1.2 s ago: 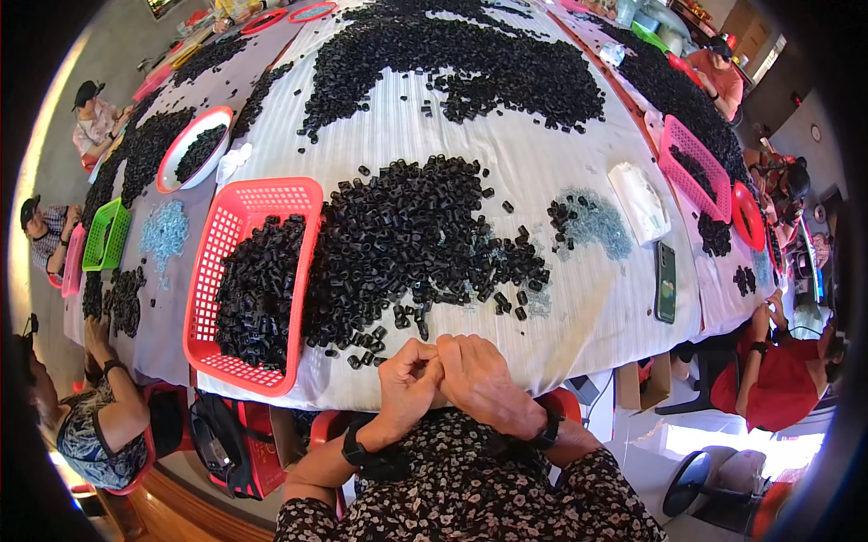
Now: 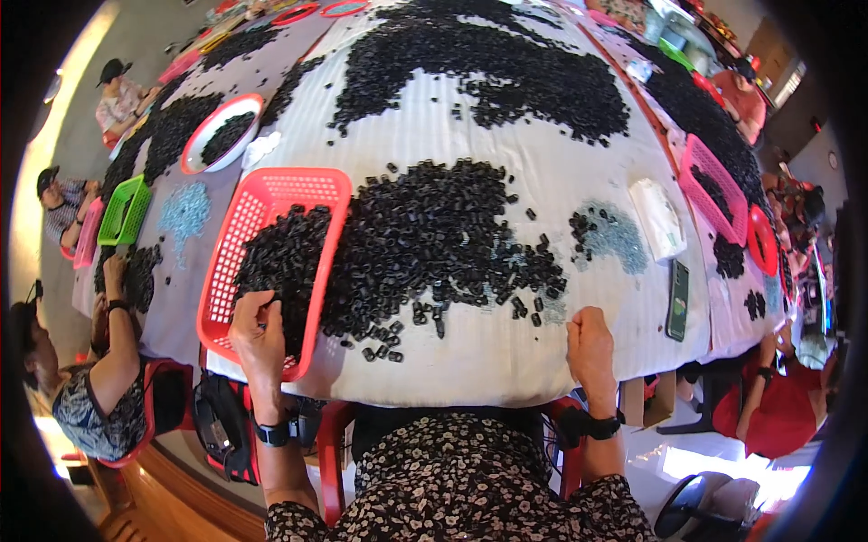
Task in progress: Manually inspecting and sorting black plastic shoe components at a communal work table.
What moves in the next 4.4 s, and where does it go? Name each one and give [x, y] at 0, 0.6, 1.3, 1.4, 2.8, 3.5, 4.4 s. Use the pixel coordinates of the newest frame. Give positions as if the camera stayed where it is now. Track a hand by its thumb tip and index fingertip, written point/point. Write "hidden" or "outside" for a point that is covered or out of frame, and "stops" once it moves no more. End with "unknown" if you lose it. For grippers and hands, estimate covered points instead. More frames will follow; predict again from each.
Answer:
small black plastic buckle: hidden hidden [422, 341] [427, 341] [452, 374] [448, 372] [454, 365]
left hand: [274, 303]/[268, 295] [390, 369]/[406, 352] [417, 344]/[421, 331] [424, 346]/[428, 331] [445, 371]/[446, 369] [440, 374]/[444, 372] [447, 367]/[448, 362]
right hand: [573, 325]/[578, 321] [517, 316]/[523, 311] [481, 341]/[477, 333] [481, 342]/[478, 333] [467, 371]/[464, 363] [461, 371]/[461, 363] [529, 311]/[539, 305]

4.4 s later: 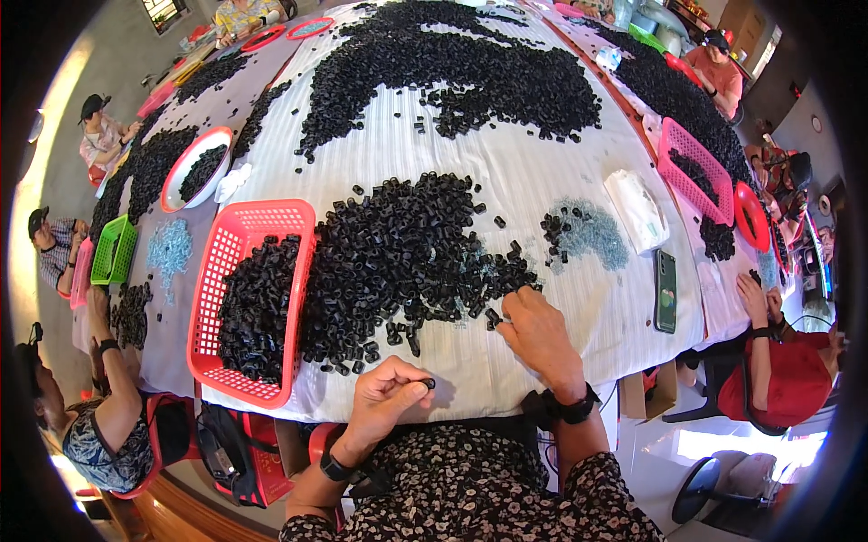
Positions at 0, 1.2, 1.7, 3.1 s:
left hand: [420, 386]/[422, 381] [427, 381]/[429, 379] [428, 384]/[430, 382] [317, 343]/[312, 340]
right hand: [504, 321]/[513, 314] [452, 372]/[444, 366] [444, 383]/[434, 369] [468, 335]/[468, 332]

